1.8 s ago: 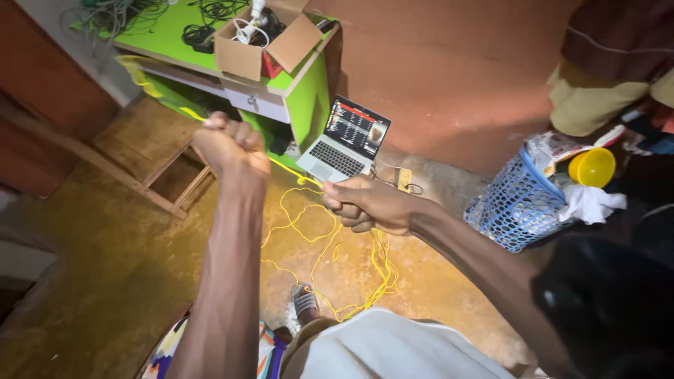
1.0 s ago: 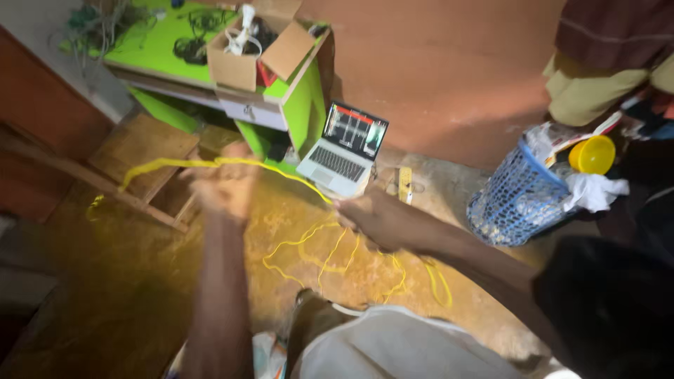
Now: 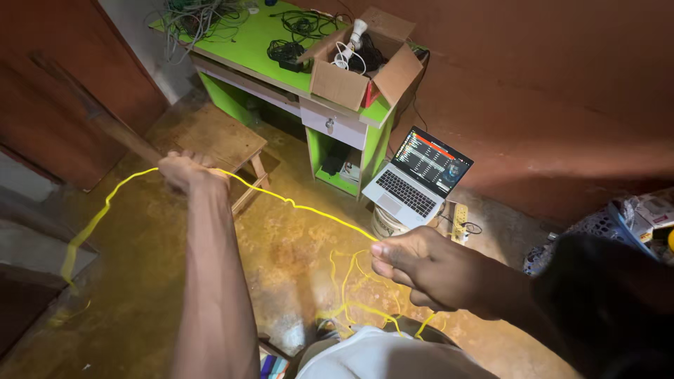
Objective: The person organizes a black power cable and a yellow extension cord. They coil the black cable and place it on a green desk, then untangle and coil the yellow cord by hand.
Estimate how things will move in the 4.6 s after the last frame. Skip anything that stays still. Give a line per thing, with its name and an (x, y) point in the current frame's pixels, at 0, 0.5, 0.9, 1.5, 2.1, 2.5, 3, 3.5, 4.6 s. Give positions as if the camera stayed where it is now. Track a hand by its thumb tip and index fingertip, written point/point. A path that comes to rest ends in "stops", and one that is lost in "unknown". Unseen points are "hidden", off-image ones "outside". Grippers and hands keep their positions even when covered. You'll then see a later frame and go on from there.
yellow cord: (295, 204) (304, 165) (303, 144) (301, 207) (287, 185) (242, 170) (264, 206) (214, 162) (260, 198)
left hand: (174, 154)/(174, 154) (236, 108)/(232, 108) (153, 53)/(157, 52) (113, 101)/(120, 106) (207, 116)/(208, 114) (51, 79)/(59, 75) (156, 126)/(165, 120) (160, 115)/(200, 100) (96, 114)/(101, 116)
right hand: (380, 249)/(391, 278) (342, 195)/(368, 223) (367, 190)/(385, 213) (366, 252)/(401, 275) (308, 214)/(331, 235) (307, 216)/(326, 243) (316, 265)/(341, 291) (273, 203)/(276, 231) (337, 242)/(366, 265)

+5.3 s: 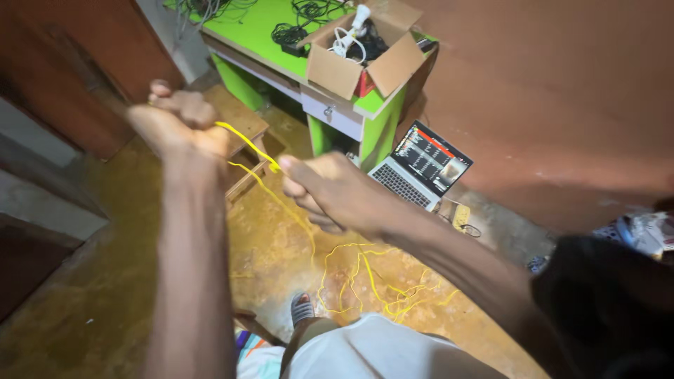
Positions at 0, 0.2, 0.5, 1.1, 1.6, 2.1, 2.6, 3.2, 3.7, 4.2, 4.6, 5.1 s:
yellow cord: (258, 151) (231, 136) (241, 178) (250, 155) (207, 151) (188, 144) (157, 159) (149, 114) (169, 139) (205, 130) (221, 138) (281, 133)
left hand: (157, 92)/(160, 91) (86, 77)/(97, 72) (60, 107)/(74, 99) (197, 130)/(216, 112) (93, 91)/(107, 99) (73, 74)/(93, 79) (28, 65)/(56, 61) (59, 76)/(90, 66) (90, 51)/(86, 58) (87, 53)/(107, 56) (77, 47)/(100, 45) (188, 79)/(227, 82)
right hand: (287, 163)/(307, 201) (283, 153)/(303, 186) (314, 209)/(331, 240) (266, 162)/(282, 192) (233, 169)/(259, 199) (210, 170)/(236, 204) (164, 167)/(191, 194) (176, 136)/(195, 172) (204, 155)/(223, 184) (247, 149)/(255, 169) (251, 188)/(273, 224) (301, 174)/(305, 209)

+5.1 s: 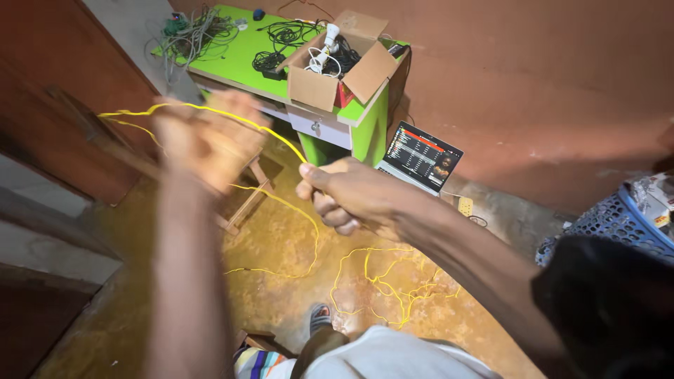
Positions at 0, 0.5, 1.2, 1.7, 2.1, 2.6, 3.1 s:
yellow cord: (279, 138) (273, 218) (249, 204) (205, 140) (230, 205) (263, 130) (307, 163)
left hand: (190, 105)/(226, 103) (136, 146)/(142, 152) (78, 151)/(93, 151) (71, 155)/(100, 141) (181, 155)/(185, 162) (207, 127)/(199, 127) (178, 115)/(182, 115)
right hand: (302, 175)/(310, 207) (310, 223)/(336, 253) (334, 241)/(351, 272) (314, 200)/(333, 226) (272, 224)/(294, 249) (277, 170)/(299, 194) (401, 191)/(420, 214)

